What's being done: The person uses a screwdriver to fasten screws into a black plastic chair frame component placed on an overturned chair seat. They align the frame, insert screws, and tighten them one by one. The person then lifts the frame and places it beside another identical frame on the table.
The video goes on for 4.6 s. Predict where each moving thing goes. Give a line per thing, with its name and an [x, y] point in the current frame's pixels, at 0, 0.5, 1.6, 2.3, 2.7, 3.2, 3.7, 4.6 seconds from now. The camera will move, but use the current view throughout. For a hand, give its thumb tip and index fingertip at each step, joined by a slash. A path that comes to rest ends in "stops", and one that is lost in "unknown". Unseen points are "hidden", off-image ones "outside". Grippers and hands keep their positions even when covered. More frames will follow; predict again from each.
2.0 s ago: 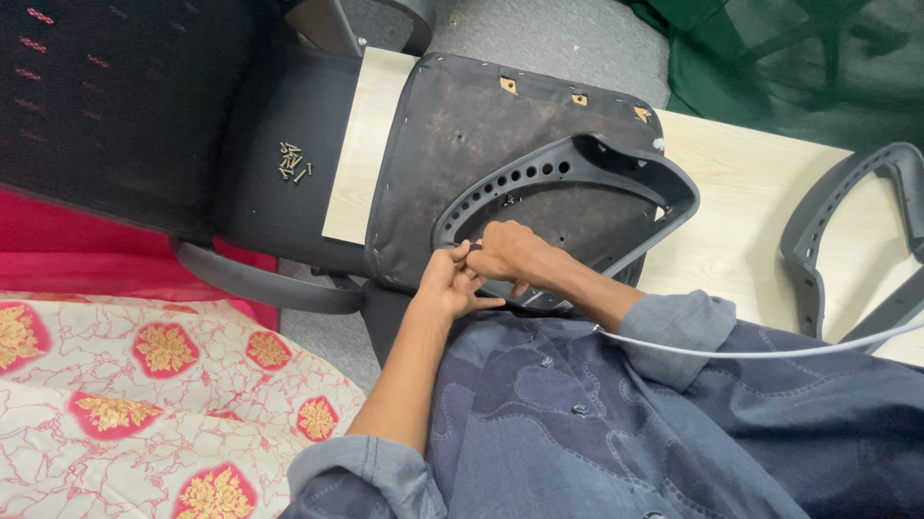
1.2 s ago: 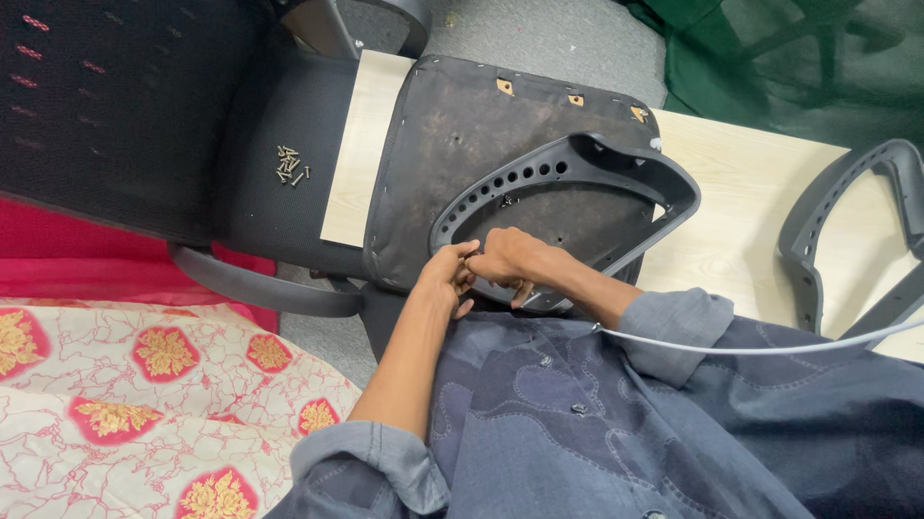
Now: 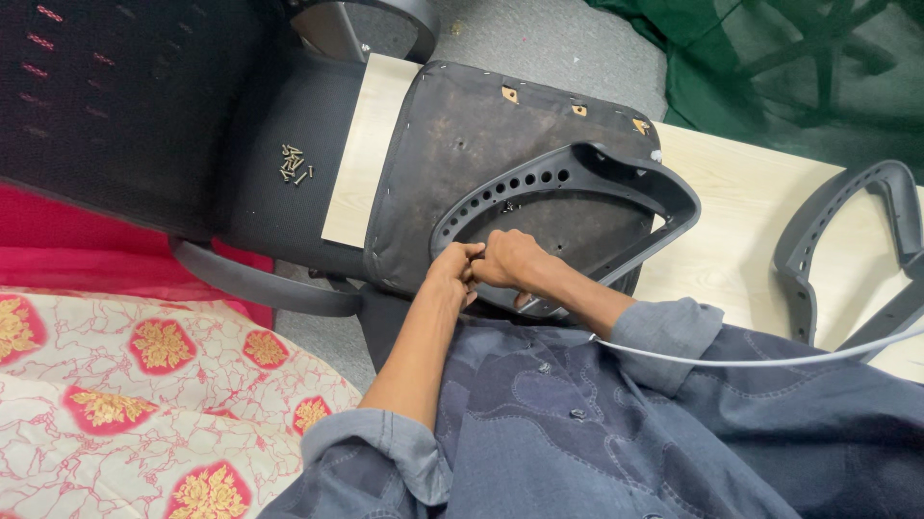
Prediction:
screwdriver with red and black handle: [481, 254] [482, 251] [479, 253] [477, 246] [477, 245] [472, 244] [475, 237] [450, 236]
black plastic armrest frame: [563, 187] [563, 187] [563, 187] [563, 187] [563, 187] [563, 187] [563, 187] [546, 171]
left hand: [483, 243]/[485, 254] [477, 248]/[486, 250] [482, 238]/[483, 251] [472, 240]/[486, 244] [471, 236]/[476, 242] [470, 228]/[462, 251] [467, 226]/[474, 248] [438, 246]/[434, 229]
right hand: [483, 264]/[500, 268] [477, 267]/[498, 261] [476, 267]/[497, 260] [477, 254]/[496, 264] [481, 265]/[496, 257] [473, 258]/[491, 272] [470, 248]/[484, 262] [444, 233]/[474, 233]

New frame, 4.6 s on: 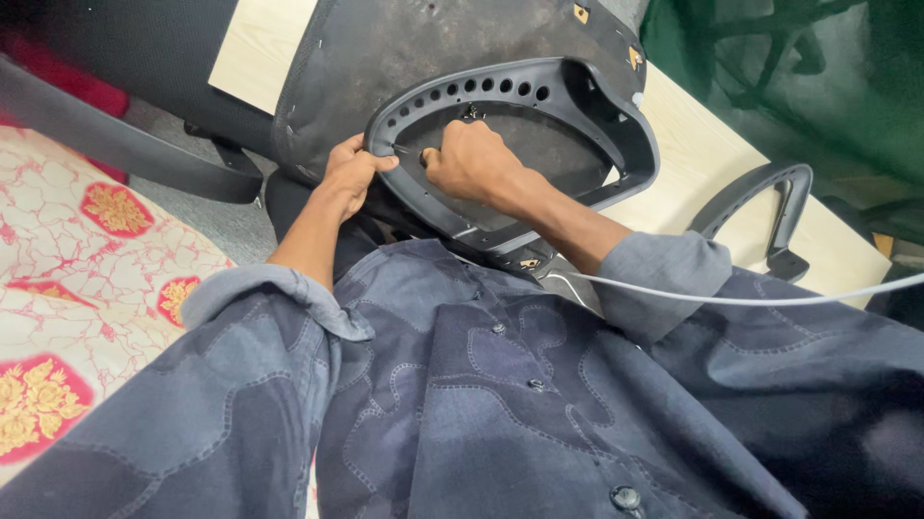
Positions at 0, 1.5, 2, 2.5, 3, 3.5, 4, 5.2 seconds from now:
screwdriver with red and black handle: [427, 156] [517, 150] [520, 151] [525, 164] [530, 180] [527, 203] [531, 211] [551, 222]
small dark screw: hidden [488, 114] [491, 117] [494, 125] [486, 126] [471, 150] [466, 162] [467, 187]
left hand: [393, 163]/[390, 141] [372, 184]/[366, 168] [389, 143]/[389, 140] [408, 163]/[409, 160] [452, 113]/[471, 141] [460, 143]/[467, 144] [451, 160]/[461, 154] [450, 187]/[459, 178]
right hand: [423, 151]/[455, 159] [524, 155]/[522, 167] [526, 154]/[522, 170] [533, 168]/[525, 176] [546, 192]/[528, 193] [542, 215]/[531, 209] [549, 222]/[535, 213] [567, 244]/[560, 219]

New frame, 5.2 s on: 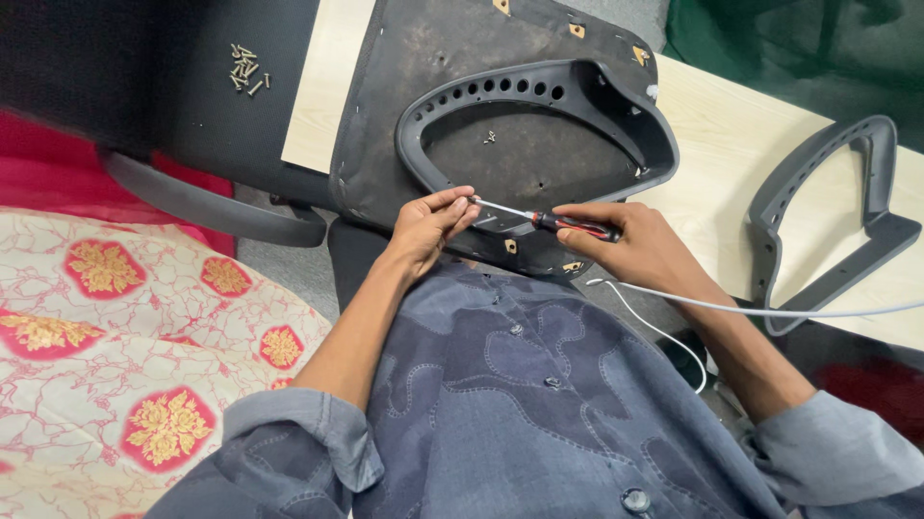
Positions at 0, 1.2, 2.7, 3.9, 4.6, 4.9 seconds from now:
screwdriver with red and black handle: [549, 221] [562, 220] [612, 183] [617, 136] [606, 127] [604, 139]
small dark screw: [472, 199] [476, 182] [564, 146] [571, 111] [561, 114] [562, 125]
left hand: [463, 201]/[472, 192] [462, 180]/[470, 171] [496, 178]/[490, 168] [527, 128]/[532, 134] [542, 110]/[555, 114] [541, 120]/[555, 127]
right hand: [565, 240]/[560, 217] [580, 245]/[573, 212] [621, 198]/[630, 180] [628, 151]/[637, 134] [613, 135]/[624, 121] [610, 146]/[621, 135]

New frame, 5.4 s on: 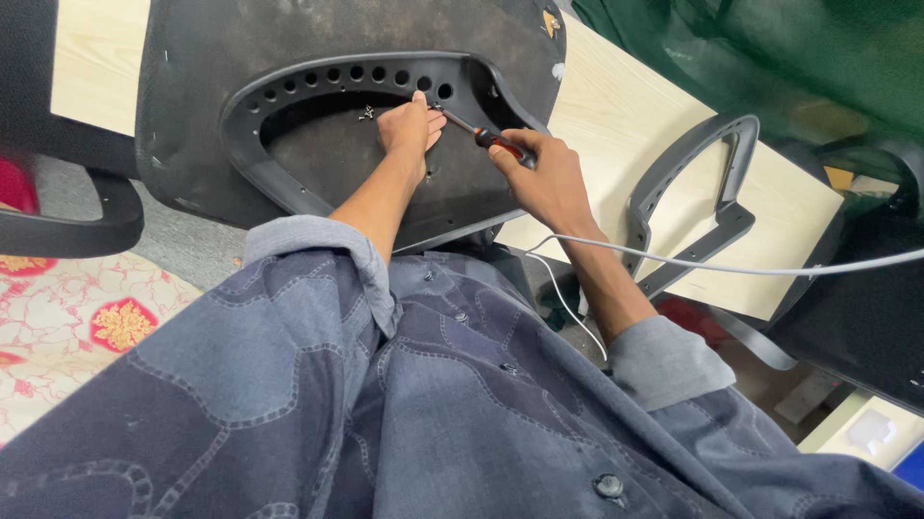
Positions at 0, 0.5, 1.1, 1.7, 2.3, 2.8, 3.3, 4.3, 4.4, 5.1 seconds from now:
screwdriver with red and black handle: [485, 138] [487, 135] [488, 132] [483, 125] [488, 131] [484, 124] [488, 117] [486, 112] stops
right hand: [496, 153]/[505, 140] [501, 150]/[510, 137] [500, 150]/[510, 137] [496, 125]/[498, 137] [481, 157]/[517, 117] [506, 106]/[498, 138] [501, 132]/[511, 119] [494, 118]/[516, 149] [490, 108]/[518, 150] [484, 132]/[482, 92]

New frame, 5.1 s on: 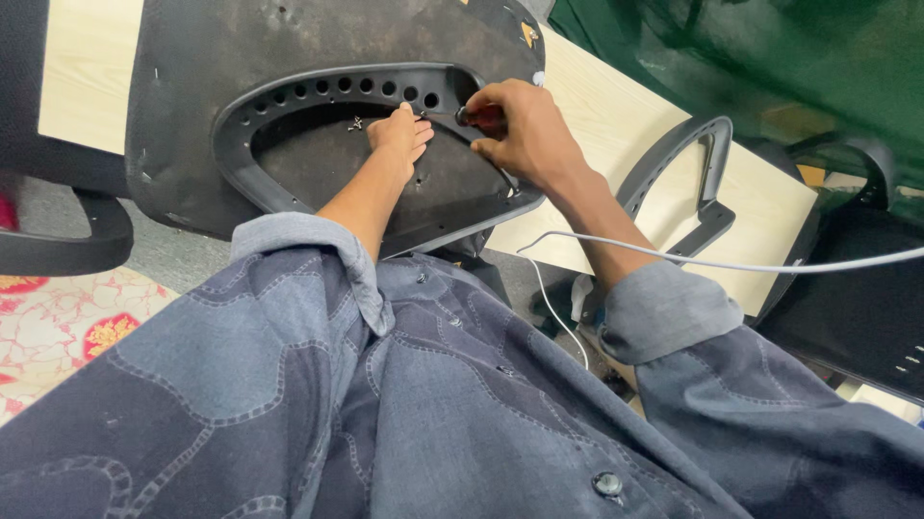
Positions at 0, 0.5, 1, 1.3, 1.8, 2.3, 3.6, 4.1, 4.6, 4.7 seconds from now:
left hand: [406, 104]/[421, 118] [402, 102]/[417, 116] [400, 99]/[415, 114] [401, 100]/[415, 113] [400, 97]/[415, 111] [428, 100]/[449, 112] [430, 103]/[442, 107] [431, 99]/[448, 113] [447, 97]/[453, 115] [448, 95]/[454, 116]
right hand: [469, 139]/[465, 103] [478, 96]/[487, 141] [464, 133]/[476, 127] [463, 107]/[466, 135] [466, 122]/[475, 106] [475, 92]/[474, 129] [442, 119]/[454, 97] [459, 110]/[475, 128] [470, 130]/[468, 98] [469, 129]/[473, 99]

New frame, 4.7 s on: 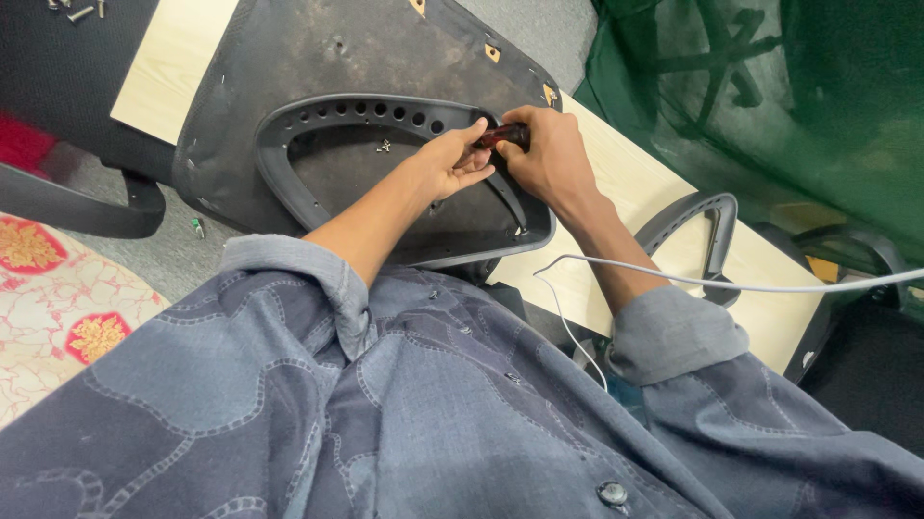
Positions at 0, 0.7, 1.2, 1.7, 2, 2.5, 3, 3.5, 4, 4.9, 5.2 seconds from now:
right hand: [502, 143]/[508, 118] [499, 148]/[501, 128] [492, 119]/[510, 148] [501, 141]/[509, 132] [513, 127]/[516, 155] [502, 146]/[513, 137] [511, 116]/[518, 137] [495, 128]/[509, 123] [517, 148]/[503, 147] [489, 124]/[503, 145] [499, 140]/[490, 127]

